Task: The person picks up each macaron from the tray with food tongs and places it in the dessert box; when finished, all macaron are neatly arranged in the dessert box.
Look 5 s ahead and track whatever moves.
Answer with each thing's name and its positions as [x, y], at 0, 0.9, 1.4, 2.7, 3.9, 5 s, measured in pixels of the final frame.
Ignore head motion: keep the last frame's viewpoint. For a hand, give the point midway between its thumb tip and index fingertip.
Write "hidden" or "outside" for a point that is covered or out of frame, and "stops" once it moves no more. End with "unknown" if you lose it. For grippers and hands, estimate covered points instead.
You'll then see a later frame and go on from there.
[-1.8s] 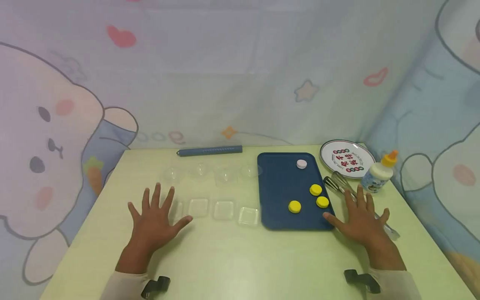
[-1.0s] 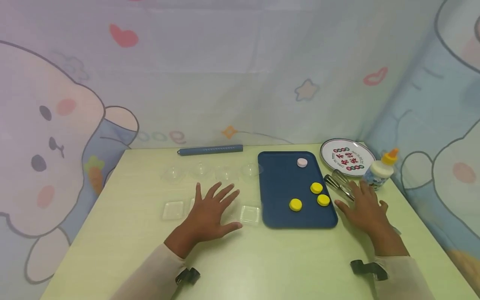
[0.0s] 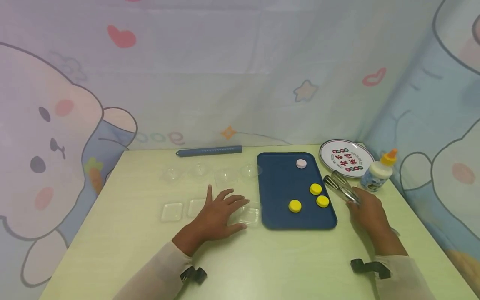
metal food tongs: [352, 196] [355, 192] [349, 192] [341, 198] [336, 195] [297, 203]
yellow macaron: [316, 189] [316, 189] [316, 189] [316, 189] [312, 181] [272, 194]
right hand: [341, 193] [346, 187] [338, 188] [331, 194] [325, 192] [289, 200]

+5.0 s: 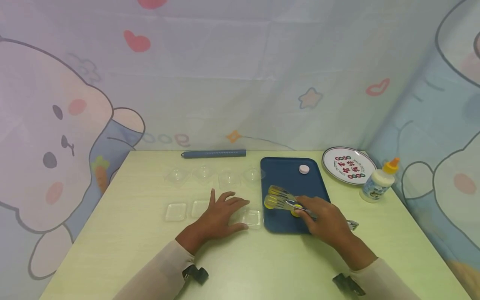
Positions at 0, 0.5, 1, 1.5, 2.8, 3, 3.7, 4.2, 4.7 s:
metal food tongs: [299, 207] [285, 213] [279, 215] [277, 215] [294, 212] [297, 211] [320, 211] [325, 214] [327, 215]
yellow macaron: [275, 197] [260, 206] [254, 213] [251, 218] [251, 210] stops
right hand: [291, 203] [277, 209] [272, 212] [271, 212] [285, 207] [288, 206] [309, 205] [315, 209] [316, 211]

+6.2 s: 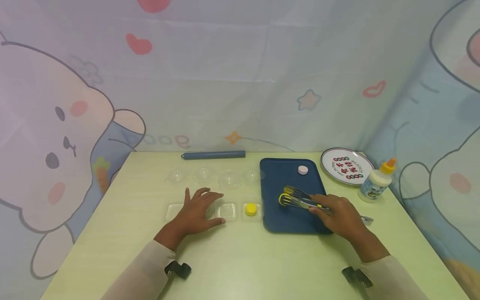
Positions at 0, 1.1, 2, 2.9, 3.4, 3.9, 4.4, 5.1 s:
metal food tongs: [313, 205] [277, 201] [256, 205] [252, 207] [253, 207] [262, 206] [279, 205] [303, 208]
yellow macaron: [287, 197] [254, 195] [231, 202] [228, 206] [228, 210] stops
left hand: [223, 204] [223, 204] [224, 204] [224, 204] [224, 204] [218, 201] [204, 201] [200, 200]
right hand: [304, 200] [270, 197] [249, 202] [244, 205] [246, 204] [256, 202] [269, 200] [295, 201]

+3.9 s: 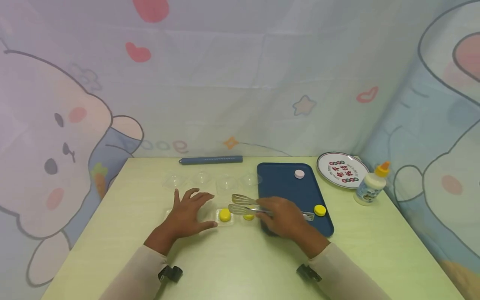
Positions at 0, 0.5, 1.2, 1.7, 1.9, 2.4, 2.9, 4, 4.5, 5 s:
metal food tongs: [259, 209] [276, 208] [300, 211] [318, 210] [324, 209] [338, 210] [347, 211] [346, 214] [346, 212] [332, 208]
yellow macaron: [319, 210] [319, 210] [319, 210] [319, 210] [319, 210] [319, 210] [319, 210] [321, 207] [320, 206] [307, 201]
left hand: [216, 205] [201, 205] [198, 205] stops
right hand: [254, 205] [267, 204] [292, 205] [307, 205] [313, 204] [326, 205] [333, 207] [332, 209] [332, 208] [319, 203]

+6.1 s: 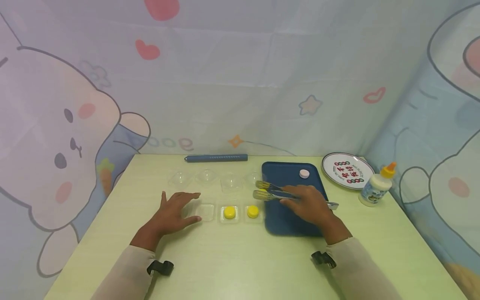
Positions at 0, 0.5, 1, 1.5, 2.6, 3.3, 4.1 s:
metal food tongs: [286, 195] [254, 198] [234, 201] [225, 204] [225, 206] [248, 200] [285, 194]
yellow macaron: [263, 189] [234, 195] [214, 200] [207, 204] [204, 208] stops
left hand: [201, 203] [202, 203] [202, 202] [201, 200] [201, 201] [186, 202] [182, 206]
right hand: [277, 193] [249, 196] [229, 199] [221, 202] [221, 203] [243, 197] [276, 189]

